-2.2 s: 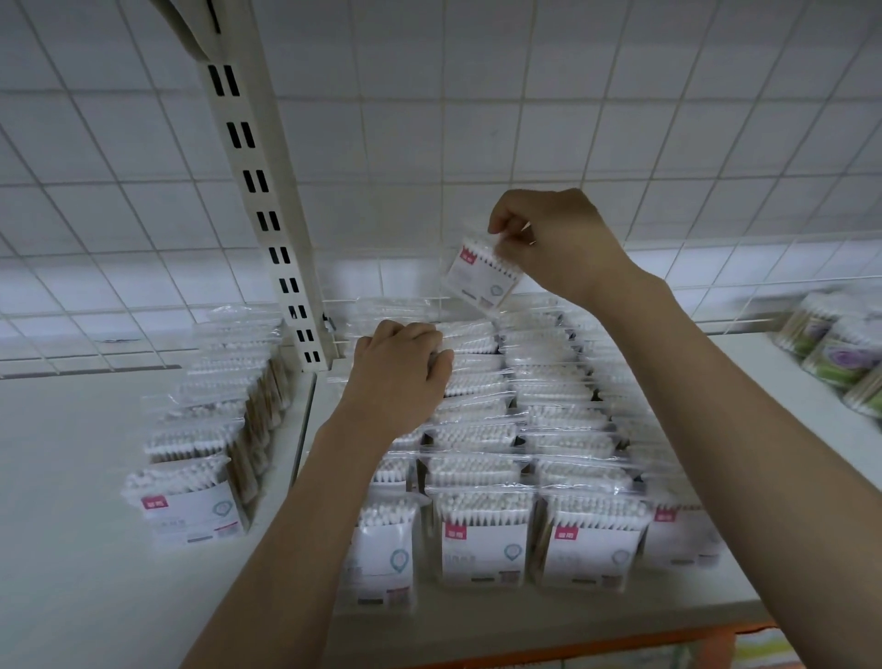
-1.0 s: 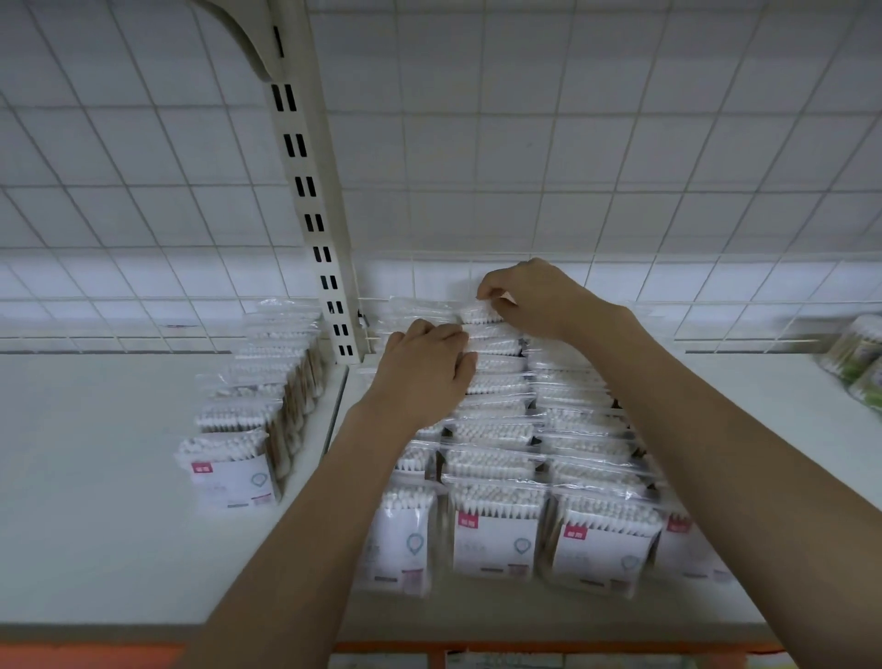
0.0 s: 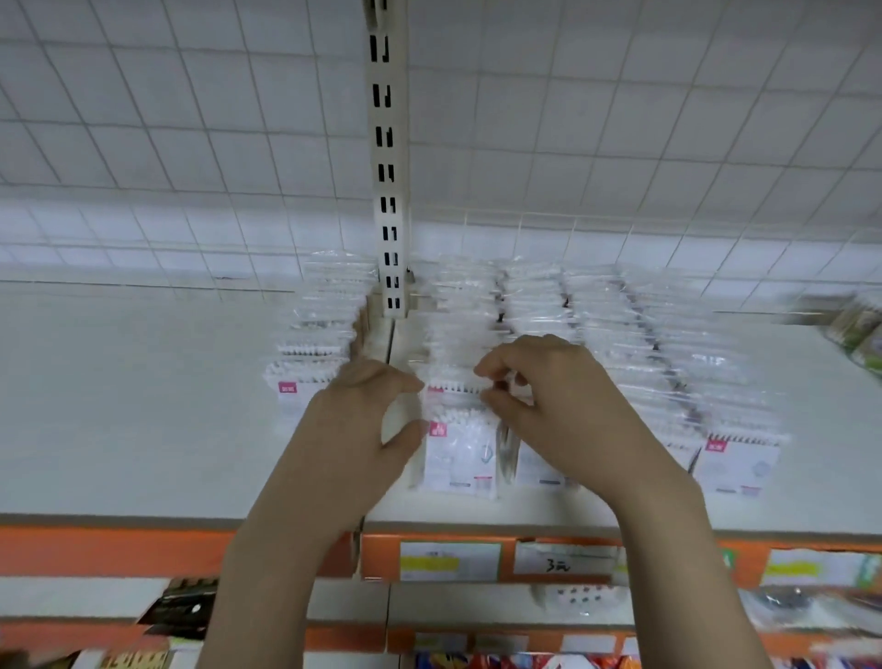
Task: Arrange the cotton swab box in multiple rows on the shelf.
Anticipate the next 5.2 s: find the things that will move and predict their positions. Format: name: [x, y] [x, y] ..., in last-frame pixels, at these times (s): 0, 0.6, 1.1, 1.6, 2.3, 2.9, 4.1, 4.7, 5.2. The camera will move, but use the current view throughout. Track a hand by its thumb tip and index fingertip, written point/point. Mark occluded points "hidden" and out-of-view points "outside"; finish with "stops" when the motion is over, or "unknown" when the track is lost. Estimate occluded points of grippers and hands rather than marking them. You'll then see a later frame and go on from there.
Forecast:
clear cotton swab pack with white and pink label: hidden hidden hidden hidden hidden hidden [473, 319] [493, 266] [484, 318]
left hand: [424, 421]/[425, 383] [451, 450]/[452, 376] [437, 430]/[443, 390] [456, 419]/[434, 358] [458, 421]/[448, 385] [471, 361]/[457, 349] [461, 373]/[464, 366] [466, 372]/[457, 363] [469, 371]/[457, 339]
right hand: [485, 383]/[469, 366] [505, 420]/[491, 396] [506, 396]/[496, 372] [497, 377]/[471, 375] [491, 346]/[476, 331] [502, 346]/[469, 356] [503, 281]/[492, 288] [525, 261]/[524, 258] [504, 295]/[488, 286]

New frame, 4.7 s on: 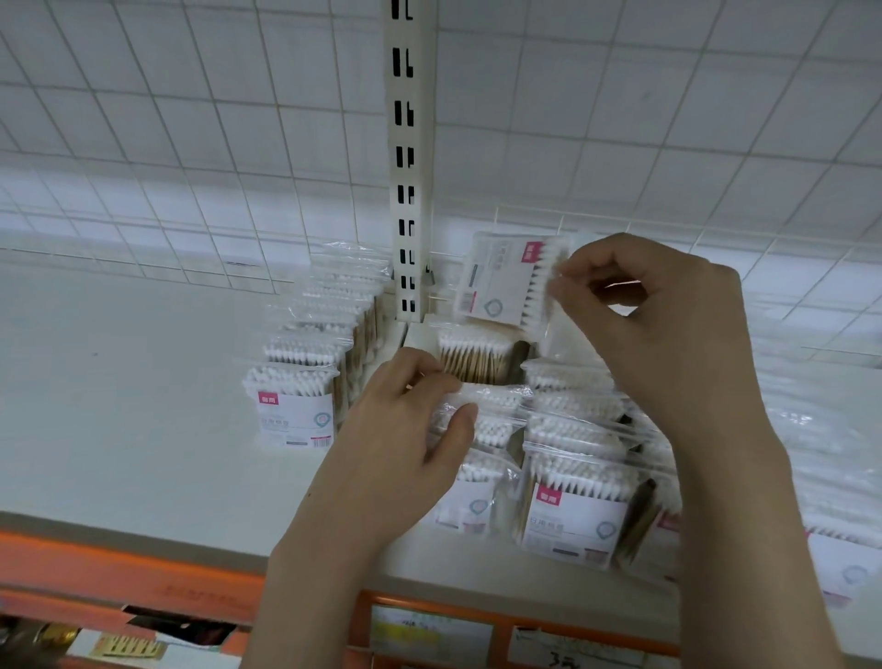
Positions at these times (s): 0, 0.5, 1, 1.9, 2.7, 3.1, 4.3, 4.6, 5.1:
clear cotton swab pack with white and pink label: [510, 281] [497, 344] [474, 355] [490, 367] [490, 367] [490, 367] hidden hidden hidden
clear cotton swab pack with white and pink label: [480, 353] hidden hidden [477, 339] [499, 300] [504, 248] [492, 323] hidden hidden
left hand: [471, 405]/[465, 388] [475, 405]/[467, 360] [465, 399]/[460, 389] [475, 393]/[466, 350] [475, 384]/[465, 374] [481, 370]/[467, 371] [470, 305]/[457, 295] [485, 310]/[477, 307] [481, 320]/[477, 341]
right hand: [558, 274]/[556, 272] [528, 313]/[509, 301] [507, 346]/[490, 334] [504, 311]/[494, 311] [538, 254]/[529, 267] [542, 242]/[551, 245] [524, 303]/[493, 299] [527, 315]/[497, 318] [518, 281]/[504, 268]

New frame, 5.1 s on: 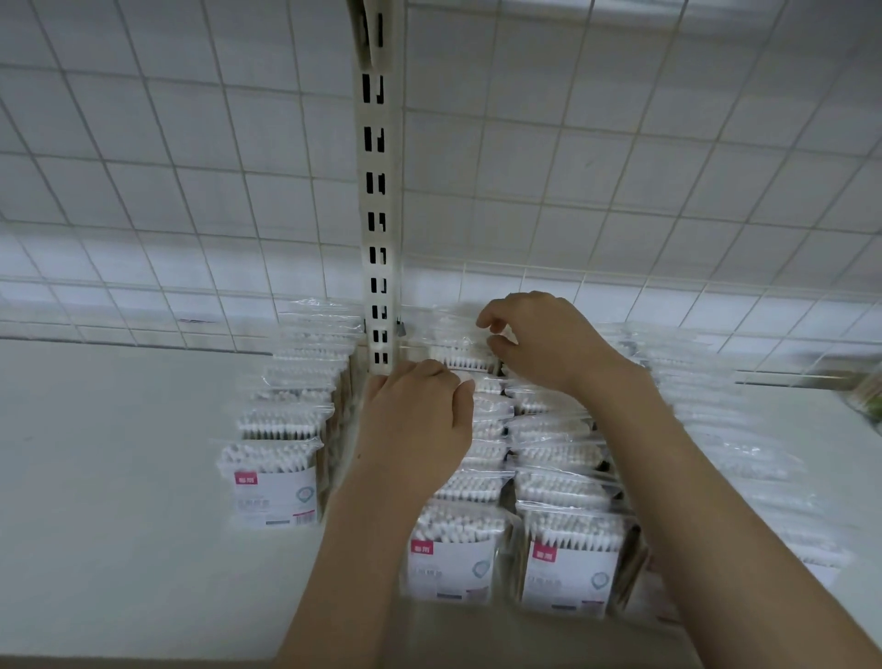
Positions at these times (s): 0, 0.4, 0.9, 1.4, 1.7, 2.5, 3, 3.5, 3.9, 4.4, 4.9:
clear cotton swab pack with white and pink label: hidden hidden [459, 337] [459, 336] [470, 335] [478, 301] [472, 332] [465, 342] hidden hidden hidden
left hand: [461, 377]/[456, 394] [469, 378]/[455, 349] [470, 373]/[453, 382] [474, 375]/[452, 386] [476, 374]/[455, 385] [473, 378]/[453, 398] [474, 376]/[451, 401] [472, 375]/[451, 388] [470, 372]/[454, 353] [273, 449]/[283, 395] [229, 513]/[202, 420]
right hand: [491, 333]/[476, 320] [489, 346]/[467, 347] [502, 350]/[473, 329] [483, 328]/[471, 320] [483, 307]/[474, 312] [512, 268]/[503, 254] [482, 295]/[470, 294] [481, 328]/[458, 320] [500, 355]/[476, 345] [378, 443]/[367, 435] [330, 461]/[322, 430]

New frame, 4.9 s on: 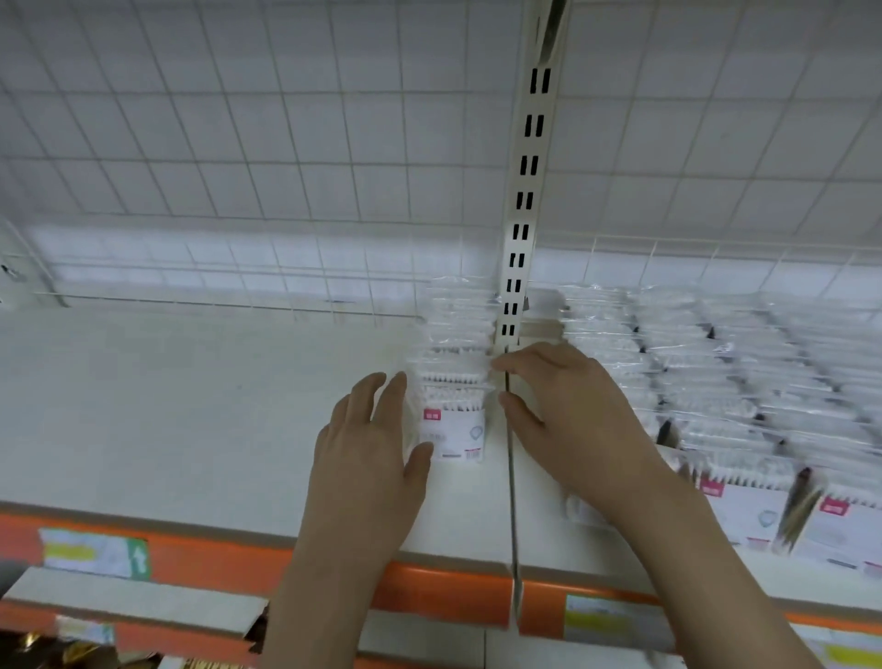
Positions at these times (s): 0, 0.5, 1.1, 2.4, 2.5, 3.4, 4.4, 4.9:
clear cotton swab pack with white and pink label: [452, 372] [452, 372] [434, 374] [445, 352] [435, 359] [429, 363] [419, 359] [419, 359]
left hand: [425, 439]/[400, 364] [414, 423]/[419, 388] [419, 414]/[424, 385] [417, 419]/[424, 387] [418, 418]/[423, 383] [432, 385]/[430, 365] [446, 380]/[432, 340] [448, 387]/[436, 364]
right hand: [510, 398]/[496, 375] [487, 391]/[467, 395] [449, 357]/[441, 344] [493, 331]/[486, 319] [478, 343]/[468, 333] [484, 357]/[466, 355] [476, 343]/[460, 332] [480, 329]/[471, 316]

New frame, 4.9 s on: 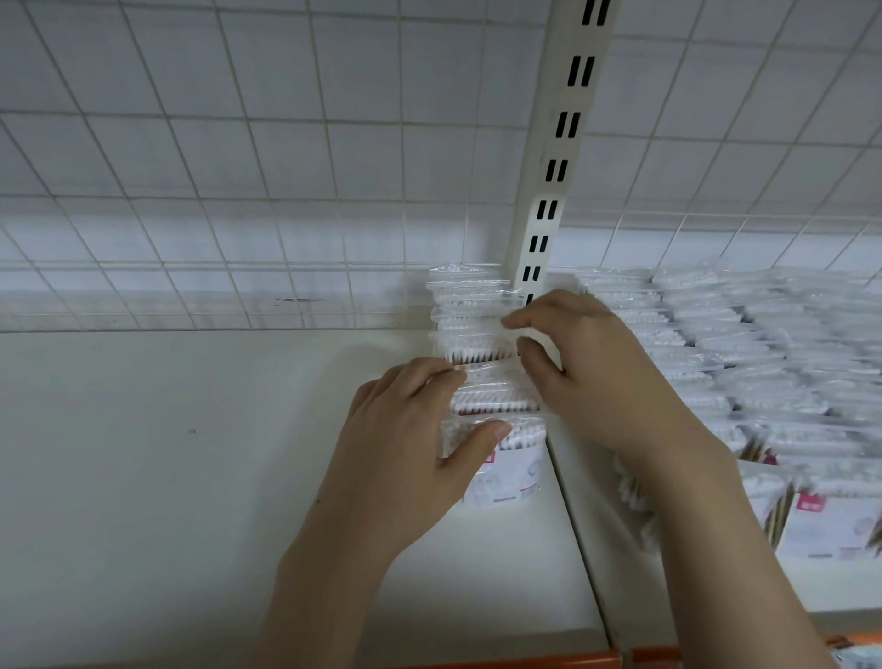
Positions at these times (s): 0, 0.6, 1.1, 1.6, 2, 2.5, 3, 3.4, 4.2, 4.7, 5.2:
clear cotton swab pack with white and pink label: [473, 346] [470, 345] [499, 297] [503, 344] [469, 350] hidden hidden hidden hidden hidden hidden
left hand: [505, 420]/[467, 383] [503, 421]/[470, 386] [498, 428]/[469, 389] [499, 429]/[473, 384] [501, 425]/[473, 382] [497, 381]/[465, 349] [499, 355]/[465, 343] [496, 357]/[464, 351] [484, 331]/[459, 338] [485, 334]/[461, 303] [481, 333]/[459, 314]
right hand: [526, 337]/[502, 318] [498, 321]/[486, 318] [538, 266]/[547, 293] [527, 294]/[501, 283] [499, 334]/[470, 330] [507, 323]/[490, 310] [514, 333]/[487, 330] [518, 294]/[481, 279] [507, 262]/[470, 247] [512, 285]/[475, 291] [511, 287]/[476, 268]

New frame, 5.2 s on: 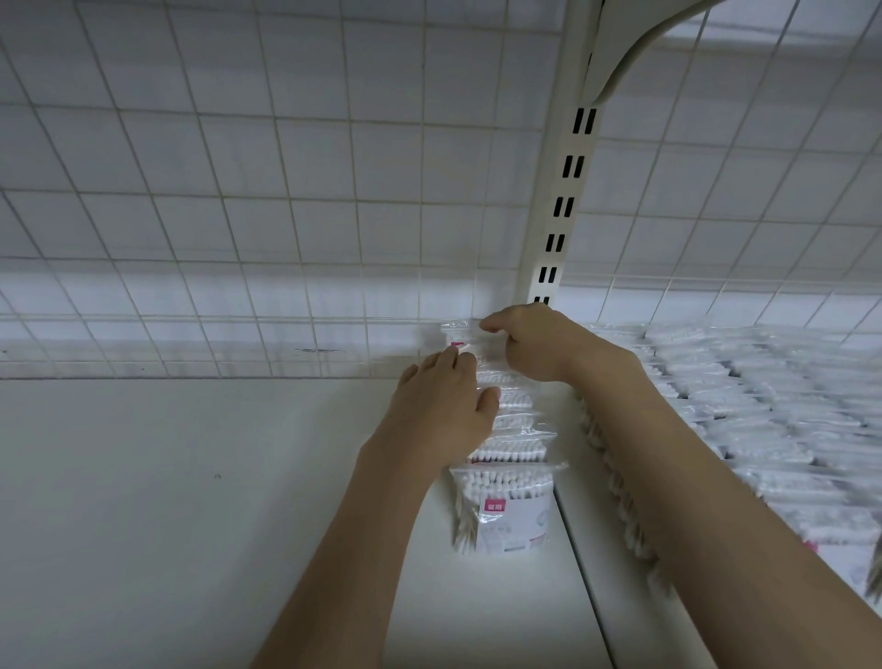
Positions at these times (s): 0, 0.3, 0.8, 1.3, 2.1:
left hand: [490, 384]/[469, 366] [504, 359]/[481, 320] [516, 488]/[517, 396] [711, 538]/[707, 431] [796, 572]/[785, 475]
right hand: [516, 342]/[484, 324] [550, 319]/[508, 302] [597, 435]/[544, 410] [796, 483]/[743, 442] outside/[862, 447]

